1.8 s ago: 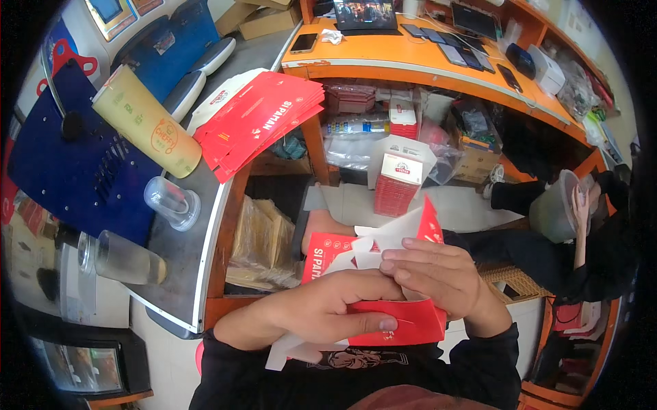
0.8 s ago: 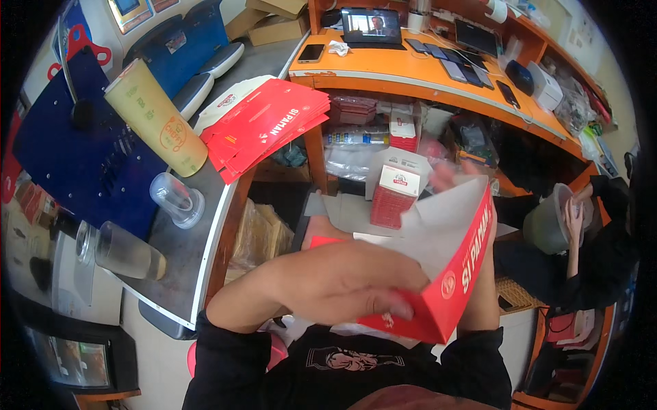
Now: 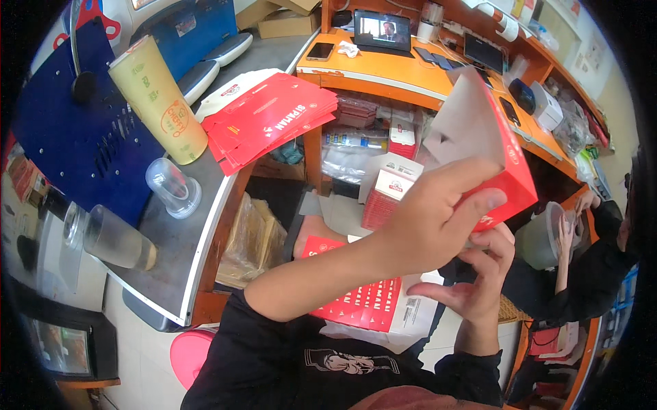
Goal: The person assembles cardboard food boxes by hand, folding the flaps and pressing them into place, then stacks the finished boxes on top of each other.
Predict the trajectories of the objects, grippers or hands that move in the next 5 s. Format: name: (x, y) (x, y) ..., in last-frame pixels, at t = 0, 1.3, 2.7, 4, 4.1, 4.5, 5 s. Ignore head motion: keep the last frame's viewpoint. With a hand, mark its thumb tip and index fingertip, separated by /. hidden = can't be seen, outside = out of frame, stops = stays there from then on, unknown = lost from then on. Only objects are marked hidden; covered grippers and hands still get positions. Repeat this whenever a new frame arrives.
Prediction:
red and white cardboard food box: (483, 154) (438, 214) (416, 208) (407, 261) (393, 277) (375, 288) (356, 315)
left hand: (492, 203)/(496, 180) (424, 273)/(441, 242) (405, 300)/(422, 269) (403, 317)/(415, 310) (403, 318)/(418, 305) (387, 335)/(406, 315) (353, 332)/(372, 298)
right hand: (416, 287)/(456, 256) (419, 293)/(468, 273) (441, 233)/(411, 225) (430, 299)/(431, 275) (431, 300)/(428, 278) (422, 315)/(410, 306) (397, 327)/(360, 305)

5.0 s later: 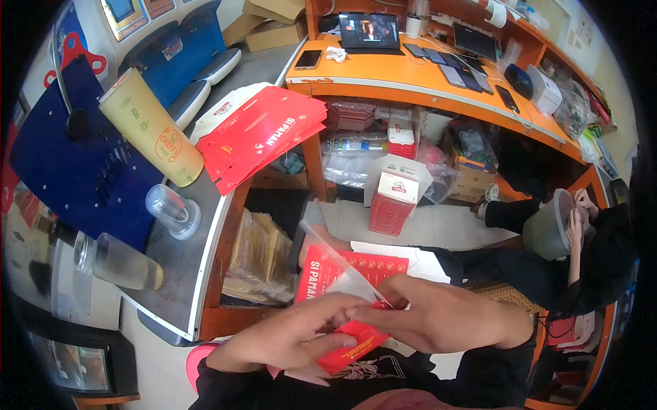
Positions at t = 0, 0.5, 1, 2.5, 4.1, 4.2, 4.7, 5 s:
red and white cardboard food box: (351, 326) (351, 253) (348, 237) (376, 283) (378, 267) (376, 267) (404, 259) (447, 293)
left hand: (350, 343)/(368, 308) (326, 251)/(328, 223) (342, 240)/(342, 215) (361, 289)/(382, 272) (346, 331)/(332, 241) (344, 313)/(325, 233) (373, 296)/(379, 217) (460, 267)/(451, 242)
right hand: (394, 337)/(353, 317) (351, 328)/(358, 322) (382, 292)/(385, 286) (375, 331)/(371, 302) (428, 276)/(417, 245) (414, 310)/(423, 243) (469, 280)/(481, 260) (436, 317)/(447, 272)

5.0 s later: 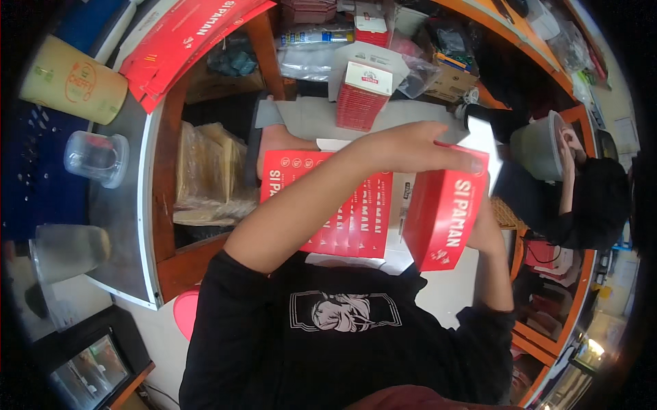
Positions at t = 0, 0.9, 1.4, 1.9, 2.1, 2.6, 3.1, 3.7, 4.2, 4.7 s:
red and white cardboard food box: (449, 205) (403, 209) (397, 225) (387, 215) (388, 214) (415, 200) (393, 208) (390, 212) stops
stack of nested red food boxes: (334, 210) (334, 210) (331, 221) (324, 206) (321, 201) (316, 202) (316, 200) (327, 208) stops
left hand: (471, 175)/(448, 142) (391, 193)/(391, 165) (384, 211)/(388, 179) (381, 205)/(386, 167) (376, 258)/(381, 229) (365, 261)/(371, 246) (367, 263)/(371, 239) (381, 171)/(375, 154) (381, 167)/(378, 161) (380, 171)/(377, 166)
right hand: (435, 233)/(446, 178) (383, 243)/(386, 181) (376, 232)/(384, 188) (396, 248)/(399, 197) (388, 272)/(392, 234) (384, 260)/(389, 253) (384, 266)/(389, 246) (401, 168)/(404, 148) (390, 169)/(388, 162) (391, 178)/(387, 171)

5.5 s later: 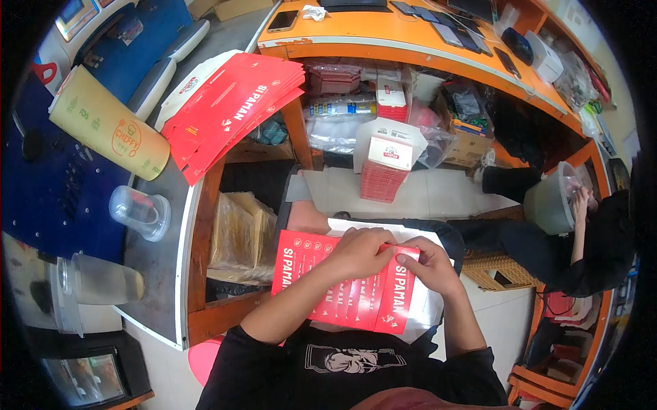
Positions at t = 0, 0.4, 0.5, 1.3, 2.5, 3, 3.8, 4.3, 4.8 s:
red and white cardboard food box: (399, 289) (399, 290) (399, 291) (396, 289) (393, 273) (390, 269) (383, 271) (380, 272) (380, 276)
stack of nested red food boxes: (342, 284) (341, 285) (341, 285) (341, 284) (334, 273) (334, 271) (334, 270) (332, 272) (333, 276)
left hand: (391, 252)/(390, 244) (390, 252)/(390, 244) (390, 252)/(390, 244) (382, 253)/(389, 244) (374, 324)/(384, 310) (375, 320)/(379, 307) (355, 262)/(339, 229) (361, 258)/(337, 233) (360, 259)/(335, 239)
right hand: (400, 259)/(399, 251) (400, 257)/(400, 250) (401, 258)/(401, 251) (395, 255)/(397, 248) (392, 325)/(394, 318) (391, 319)/(394, 316) (381, 317)/(380, 311) (370, 325)/(381, 291) (391, 237)/(374, 228)

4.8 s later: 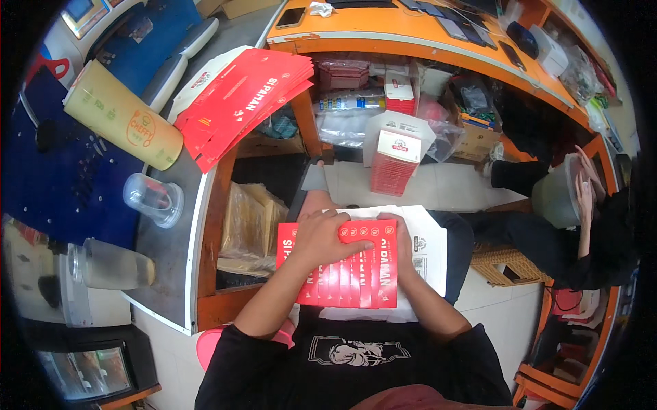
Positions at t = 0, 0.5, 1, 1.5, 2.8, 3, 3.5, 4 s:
red and white cardboard food box: (387, 264) (380, 267) (382, 266) (349, 256) (426, 254) (428, 258) (419, 275) (418, 274)
stack of nested red food boxes: (341, 264) (333, 269) (338, 269) (347, 255) (373, 263) (375, 265) (367, 273) (368, 272)
left hand: (367, 247)/(343, 229) (363, 245)/(344, 228) (351, 229)/(335, 222) (299, 213)/(311, 220) (330, 196)/(322, 191) (339, 221)/(336, 223) (288, 134)/(273, 130) (244, 110)/(237, 107)
right hand: (398, 225)/(381, 218) (397, 228)/(383, 222) (378, 319)/(371, 304) (378, 332)/(372, 330) (419, 301)/(420, 288) (413, 304)/(412, 290) (405, 324)/(405, 297) (437, 301)/(413, 289)

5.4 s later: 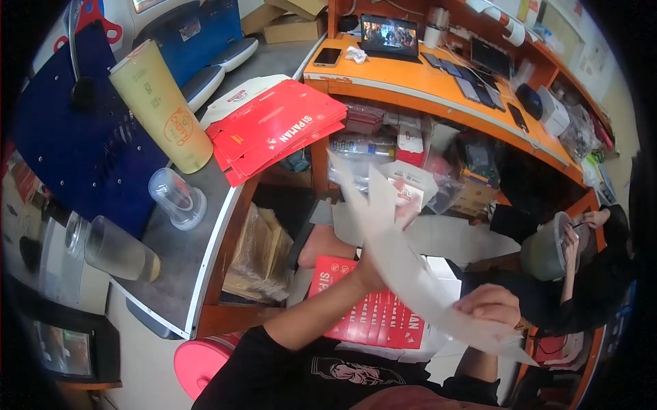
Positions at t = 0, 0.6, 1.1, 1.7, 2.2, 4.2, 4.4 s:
flat red and white box blank: (411, 266) (501, 288) (450, 272) (440, 277) (422, 267) (421, 274) (408, 286)
left hand: (411, 242)/(399, 195) (448, 287)/(429, 265) (426, 288)/(390, 172) (417, 312)/(424, 307) (375, 276)/(371, 231) (443, 344)/(449, 332) (442, 347)/(443, 338)
right hand: (468, 323)/(479, 307) (533, 276)/(543, 240) (458, 297)/(456, 270) (530, 240)/(546, 218) (476, 258)/(477, 249) (476, 312)/(483, 299) (470, 327)/(463, 321)

